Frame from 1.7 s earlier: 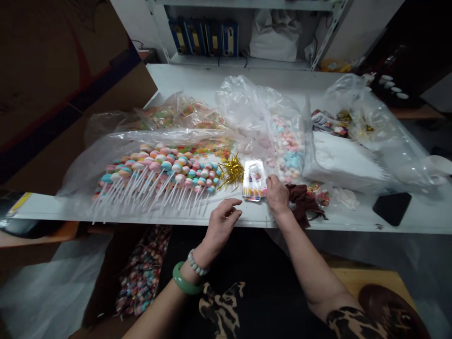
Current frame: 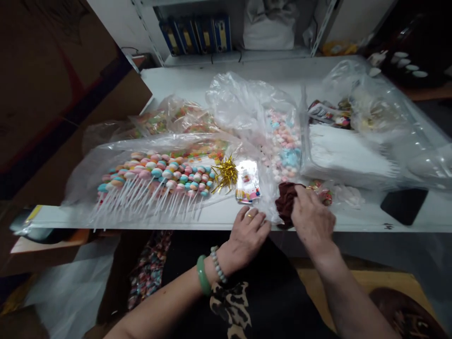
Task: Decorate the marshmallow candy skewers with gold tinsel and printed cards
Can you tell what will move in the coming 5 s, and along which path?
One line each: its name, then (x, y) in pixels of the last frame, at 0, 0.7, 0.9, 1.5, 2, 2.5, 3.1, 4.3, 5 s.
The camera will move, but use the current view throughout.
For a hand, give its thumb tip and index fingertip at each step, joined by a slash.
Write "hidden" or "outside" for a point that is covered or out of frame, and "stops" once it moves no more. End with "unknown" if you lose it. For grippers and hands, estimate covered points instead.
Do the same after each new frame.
clear printed candy wrapper: hidden (243, 182) (212, 219) (160, 225) (187, 209) (186, 202) (175, 202) (183, 210) (185, 212)
pastel marshmallow skewer: hidden hidden hidden (194, 183) (209, 186) (217, 187) (209, 213) (203, 221) (198, 218)
left hand: (267, 227)/(271, 224) (232, 215)/(235, 203) (211, 209)/(217, 204) (163, 216)/(168, 217) (190, 206)/(189, 212) (178, 198)/(180, 195) (166, 203)/(168, 206) (182, 208)/(189, 207) (189, 208)/(195, 209)
right hand: (291, 199)/(287, 189) (253, 188)/(251, 190) (211, 211)/(214, 218) (189, 193)/(194, 201) (209, 210)/(213, 215) (227, 210)/(228, 215) (228, 228)/(228, 234) (217, 236)/(222, 240) (211, 232)/(216, 234)

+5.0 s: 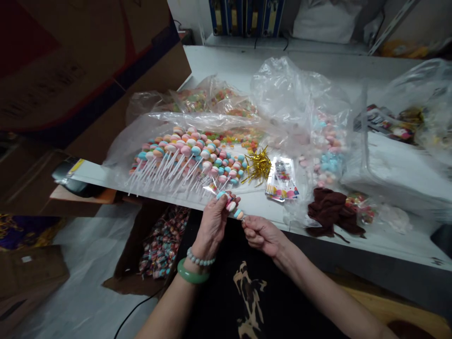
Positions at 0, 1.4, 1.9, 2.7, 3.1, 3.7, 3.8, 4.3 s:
clear printed candy wrapper: (220, 196) (226, 200) (216, 192) (225, 197) (232, 199) stops
pastel marshmallow skewer: (232, 205) (233, 207) (232, 205) (239, 205) (244, 206) stops
left hand: (227, 193)/(230, 196) (230, 197)/(234, 198) (217, 187)/(219, 183) (225, 188)/(229, 191) (239, 194)/(245, 198) (239, 193)/(249, 198) (240, 193)/(250, 199) (240, 195)/(245, 196)
right hand: (244, 222)/(246, 225) (244, 225)/(243, 227) (247, 217)/(247, 221) (249, 215)/(244, 204) (251, 208)/(247, 205) (246, 211)/(242, 210) (245, 211)/(241, 209) (252, 211)/(247, 212)

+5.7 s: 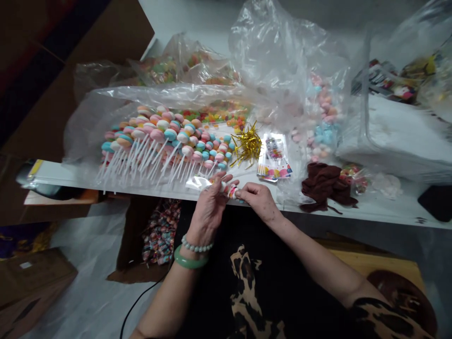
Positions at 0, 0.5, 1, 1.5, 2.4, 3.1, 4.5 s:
clear printed candy wrapper: (218, 186) (214, 186) (213, 187) (216, 185) (215, 178) (218, 176) (215, 179)
left hand: (223, 177)/(226, 175) (216, 175)/(219, 174) (211, 174)/(218, 177) (227, 182)/(230, 180) (225, 183)/(226, 181) (225, 179)/(229, 180) (220, 177)/(220, 175)
right hand: (236, 192)/(242, 200) (233, 192)/(238, 201) (238, 200)/(239, 195) (238, 200)/(237, 203) (245, 199)/(239, 199) (245, 195)/(239, 199) (242, 198)/(241, 199)

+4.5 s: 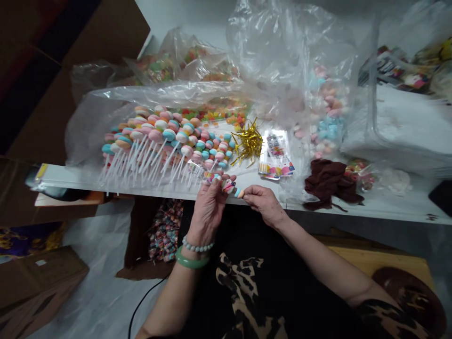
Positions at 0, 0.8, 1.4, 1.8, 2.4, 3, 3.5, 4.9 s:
clear printed candy wrapper: (215, 179) (209, 180) (216, 184) (219, 188) (222, 191) (218, 184) (215, 177) (207, 181)
pastel marshmallow skewer: (230, 188) (227, 189) (235, 185) (239, 184) (241, 182) (237, 186) (227, 189) (221, 191)
left hand: (220, 177)/(221, 175) (211, 174)/(212, 177) (220, 174)/(224, 179) (229, 180)/(230, 181) (237, 183)/(234, 183) (224, 176)/(226, 180) (217, 174)/(227, 176) (200, 167)/(209, 168)
right hand: (243, 197)/(242, 199) (244, 197)/(244, 200) (254, 189)/(251, 188) (242, 191)/(238, 195) (247, 188)/(243, 196) (268, 194)/(265, 188) (242, 207)/(240, 209) (238, 201)/(243, 205)

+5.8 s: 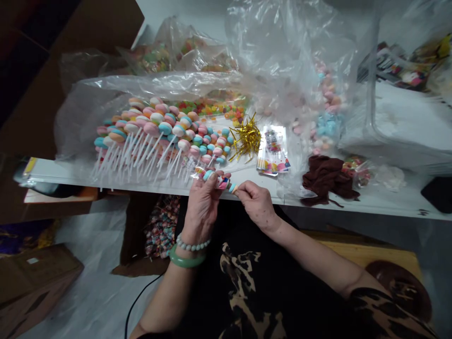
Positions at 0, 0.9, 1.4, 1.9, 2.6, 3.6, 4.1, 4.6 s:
clear printed candy wrapper: (211, 178) (217, 174) (225, 170) (220, 174) (221, 172) (223, 173) (213, 162) (214, 182)
pastel marshmallow skewer: (220, 182) (228, 181) (231, 177) (228, 180) (229, 177) (228, 178) (220, 167) (219, 185)
left hand: (219, 172)/(214, 170) (226, 174)/(231, 179) (235, 187)/(232, 184) (228, 187)/(229, 191) (223, 176)/(224, 175) (232, 177)/(239, 178) (228, 167)/(228, 166) (235, 189)/(233, 180)
right hand: (236, 190)/(236, 196) (235, 186)/(240, 193) (243, 183)/(243, 187) (239, 189)/(242, 196) (240, 188)/(239, 192) (236, 189)/(236, 189) (233, 182)/(235, 187) (237, 200)/(238, 205)

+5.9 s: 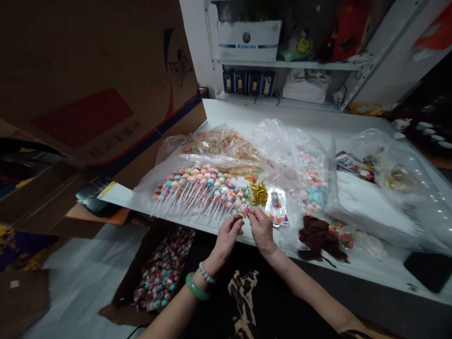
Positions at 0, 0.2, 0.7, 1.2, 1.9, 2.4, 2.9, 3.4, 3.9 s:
clear printed candy wrapper: (237, 208) (234, 205) (240, 207) (237, 205) (232, 211) (238, 219) (238, 214) (239, 208) (236, 213)
pastel marshmallow skewer: (237, 208) (234, 204) (240, 207) (237, 205) (232, 211) (238, 220) (238, 215) (238, 210) (236, 215)
gold tinsel twist tie: hidden hidden hidden hidden hidden hidden (257, 202) (253, 202) (239, 217)
left hand: (242, 219)/(243, 222) (237, 208)/(237, 214) (251, 217)/(246, 221) (245, 206)/(246, 206) (239, 211)/(243, 212) (242, 229)/(242, 238) unknown
right hand: (248, 214)/(245, 218) (245, 221)/(241, 223) (254, 216)/(247, 215) (241, 217)/(241, 219) (238, 224)/(235, 226) (239, 225)/(239, 221) (260, 211)/(256, 214) (255, 204)/(254, 206) (241, 220)/(238, 221)

